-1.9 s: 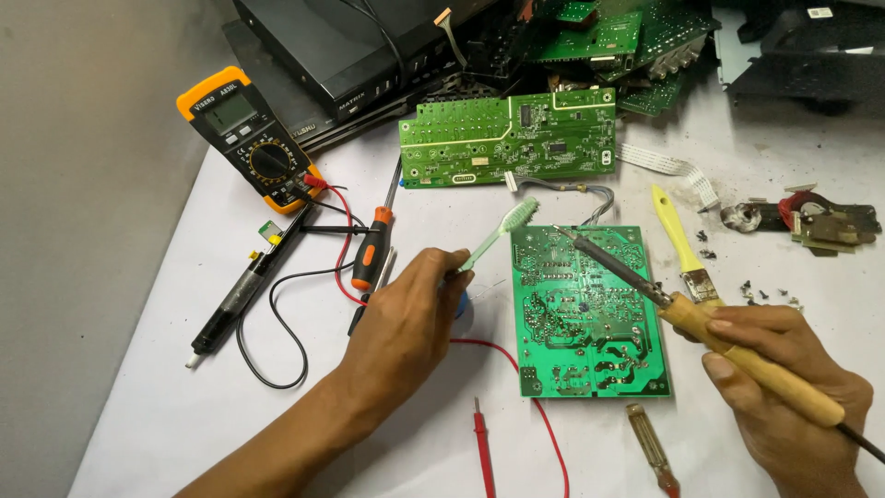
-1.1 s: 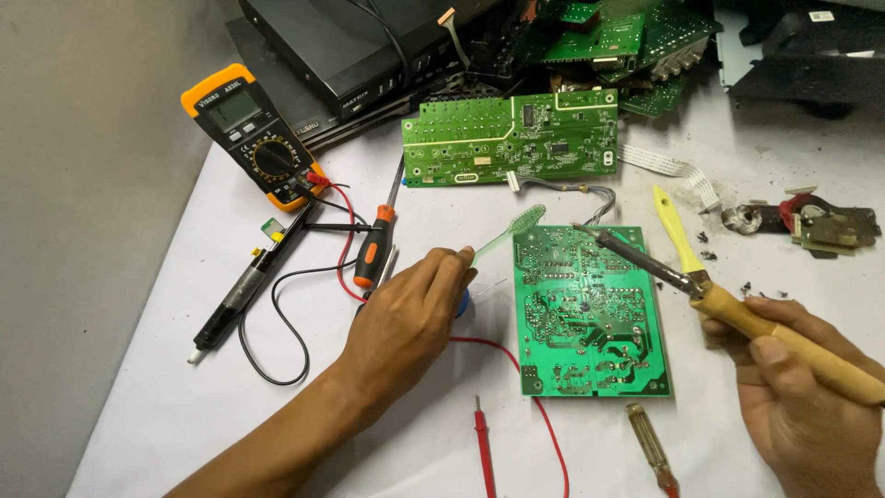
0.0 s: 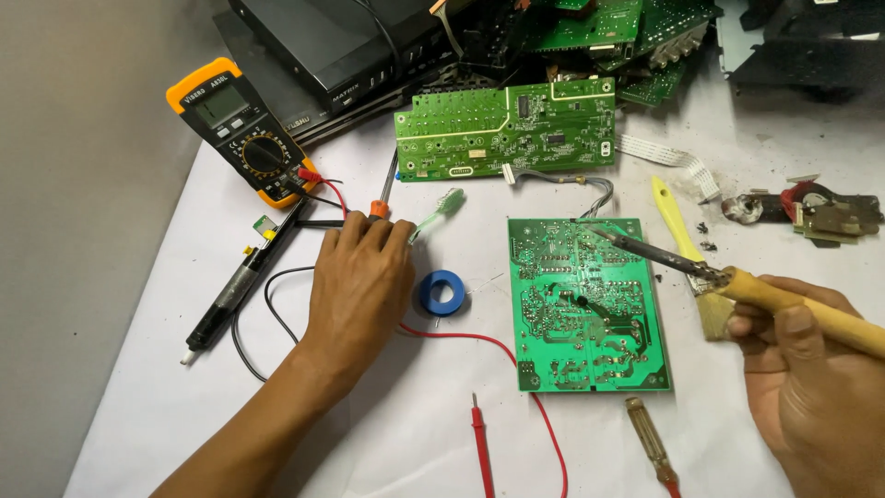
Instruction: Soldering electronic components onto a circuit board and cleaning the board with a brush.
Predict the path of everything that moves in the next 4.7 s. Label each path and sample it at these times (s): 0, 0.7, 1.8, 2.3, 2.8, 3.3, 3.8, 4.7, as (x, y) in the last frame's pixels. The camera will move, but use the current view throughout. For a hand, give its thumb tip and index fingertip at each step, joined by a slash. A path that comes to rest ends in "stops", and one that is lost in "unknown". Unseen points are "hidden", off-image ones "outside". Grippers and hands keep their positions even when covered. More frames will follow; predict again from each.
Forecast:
soldering iron with wooden handle: (740, 286) (745, 347) (755, 345) (715, 354) (688, 365) (683, 368) stops
blue spool of solder wire: (441, 292) (453, 283) (458, 265) (461, 275) (451, 277) (449, 280) (451, 282) (457, 290)
left hand: (390, 252)/(398, 250) (457, 314)/(460, 279) (467, 305)/(473, 260) (468, 325)/(476, 268) (449, 329)/(475, 272) (449, 334)/(472, 282) (450, 334)/(476, 285) (458, 342)/(483, 291)
right hand: (791, 302)/(770, 283) (788, 355)/(796, 396) (798, 376)/(789, 351) (780, 351)/(763, 351) (740, 364)/(727, 353) (734, 377)/(723, 361) (732, 384)/(717, 368) (734, 386)/(722, 368)

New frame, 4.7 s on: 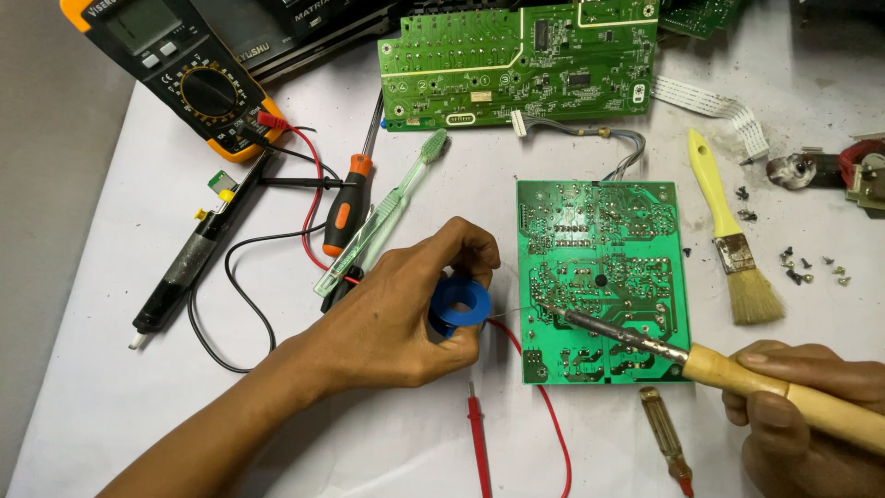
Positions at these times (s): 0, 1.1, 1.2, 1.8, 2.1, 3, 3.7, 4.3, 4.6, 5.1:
soldering iron with wooden handle: (707, 365) (703, 365) (702, 365) (699, 366) (700, 365) (707, 366) (705, 366) (713, 365) (712, 365) (731, 366)
right hand: (775, 387)/(758, 362) (766, 391)/(749, 365) (767, 393)/(754, 362) (766, 394)/(751, 361) (768, 393)/(754, 362) (774, 391)/(754, 361) (769, 393)/(750, 362) (780, 389)/(761, 362) (778, 391)/(760, 363) (816, 404)/(793, 372)

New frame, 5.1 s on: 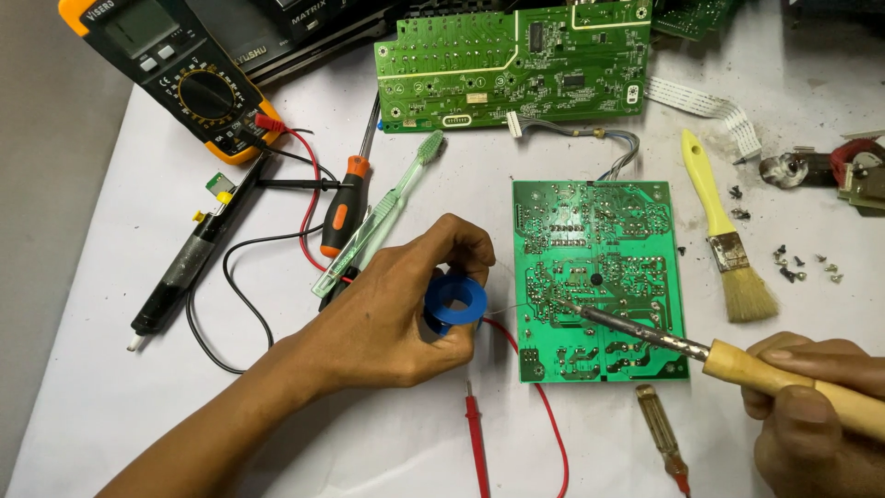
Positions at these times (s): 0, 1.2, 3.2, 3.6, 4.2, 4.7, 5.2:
soldering iron with wooden handle: (726, 362) (827, 314) outside (858, 270) outside (867, 295) (806, 318)
blue spool of solder wire: (455, 300) (460, 297) (485, 275) (493, 280) (500, 296) (501, 301) (501, 290)
left hand: (449, 332)/(480, 272) (461, 322)/(479, 257) (487, 299)/(471, 240) (493, 302)/(481, 250) (502, 313)/(493, 263) (500, 320)/(499, 269) (500, 307)/(497, 267)
right hand: (809, 400)/(787, 368) outside/(884, 316) outside outside outside outside outside/(845, 325)

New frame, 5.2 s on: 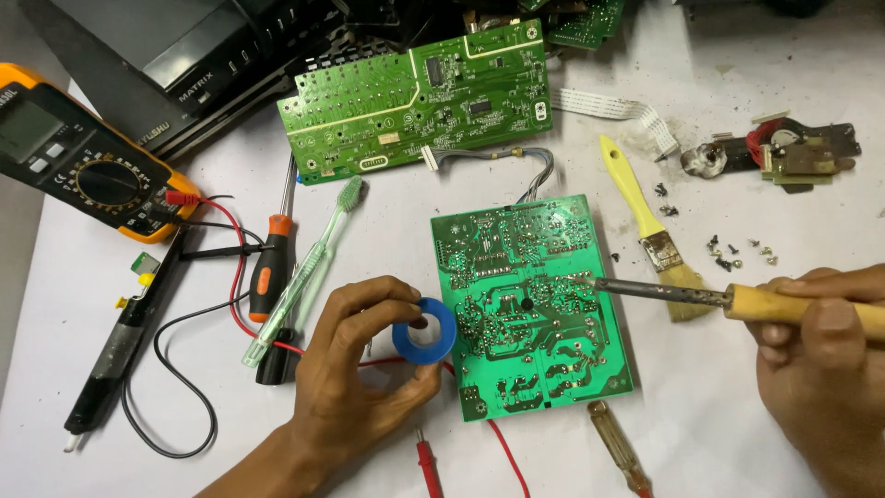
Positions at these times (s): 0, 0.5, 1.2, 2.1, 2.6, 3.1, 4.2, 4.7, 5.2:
soldering iron with wooden handle: (747, 304) (811, 273) (767, 293) (778, 269) (788, 265) (728, 248) (724, 271) (732, 294) (742, 294)
blue spool of solder wire: (425, 331) (428, 329) (444, 317) (491, 437) (413, 332) (370, 283) (392, 290) (407, 310) (423, 334)
bright green circuit board with grey cable: (531, 304) (531, 304) (531, 304) (522, 305) (500, 272) (497, 261) (502, 268) (510, 276) (516, 286)
left hand: (432, 345)/(411, 311) (436, 344)/(416, 307) (447, 335)/(409, 300) (505, 492)/(533, 450) (411, 360)/(409, 315) (389, 312)/(329, 240) (409, 317)/(357, 245) (419, 338)/(375, 257) (437, 359)/(405, 284)
right hand: (823, 301)/(785, 306) (868, 270)/(858, 268) (857, 282)/(813, 288) (880, 265)/(826, 262) (877, 289)/(841, 258) (708, 296)/(706, 299) (688, 340)/(684, 326) (677, 356)/(646, 326) (697, 368)/(685, 327)

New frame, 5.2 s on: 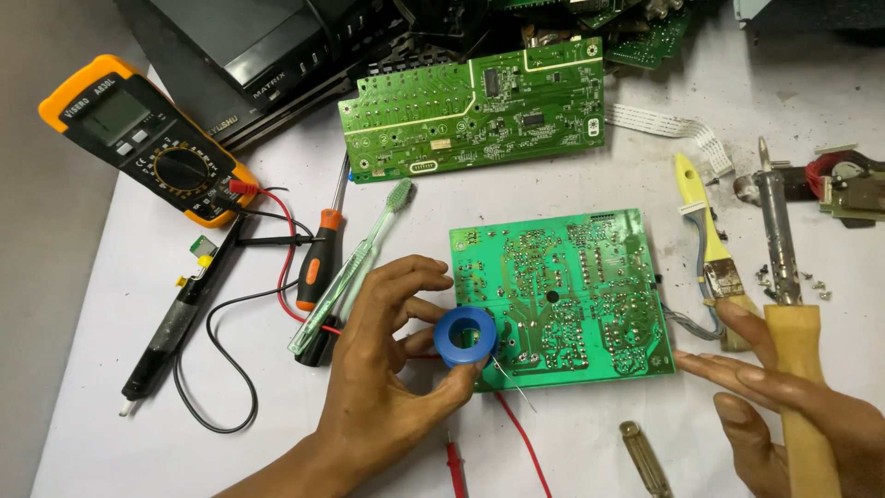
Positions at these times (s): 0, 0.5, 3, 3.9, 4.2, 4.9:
soldering iron with wooden handle: (792, 325) (751, 399) (784, 229) (809, 357) (781, 367) (756, 369)
blue spool of solder wire: (466, 336) (531, 425) hidden (490, 337) (493, 336) (499, 334)
left hand: (477, 362)/(453, 286) (542, 435)/(528, 402) outside (488, 365)/(415, 365) (489, 366)/(407, 348) (495, 359)/(433, 327)
right hand: (737, 396)/(727, 353) (720, 479)/(671, 387) (798, 418)/(769, 316) outside/(867, 355) (838, 370)/(826, 357) (850, 373)/(807, 365)

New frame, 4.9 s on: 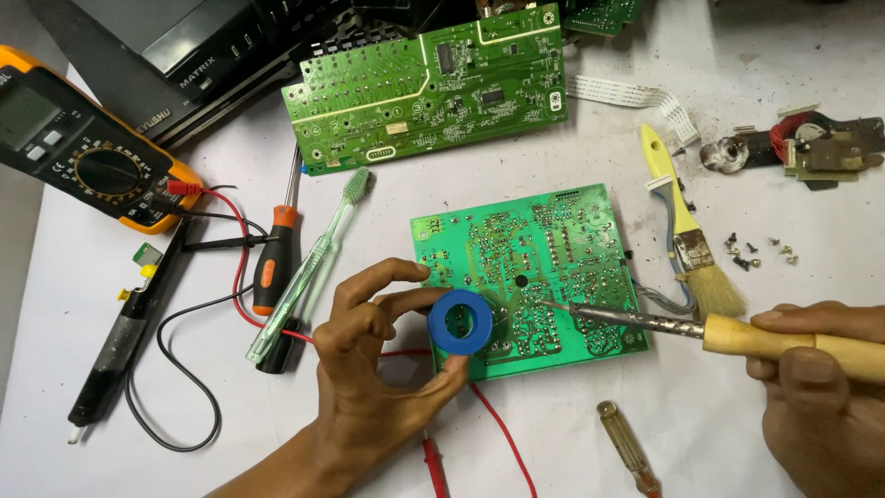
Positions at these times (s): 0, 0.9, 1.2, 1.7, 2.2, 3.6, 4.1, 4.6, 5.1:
soldering iron with wooden handle: (725, 336) (723, 339) (718, 340) (712, 343) stops
right hand: (813, 333)/(773, 328) (810, 338)/(769, 333) (800, 340)/(763, 340) (796, 342)/(760, 344) (796, 340)/(759, 343) (784, 348)/(757, 344) (788, 345)/(753, 344) stops

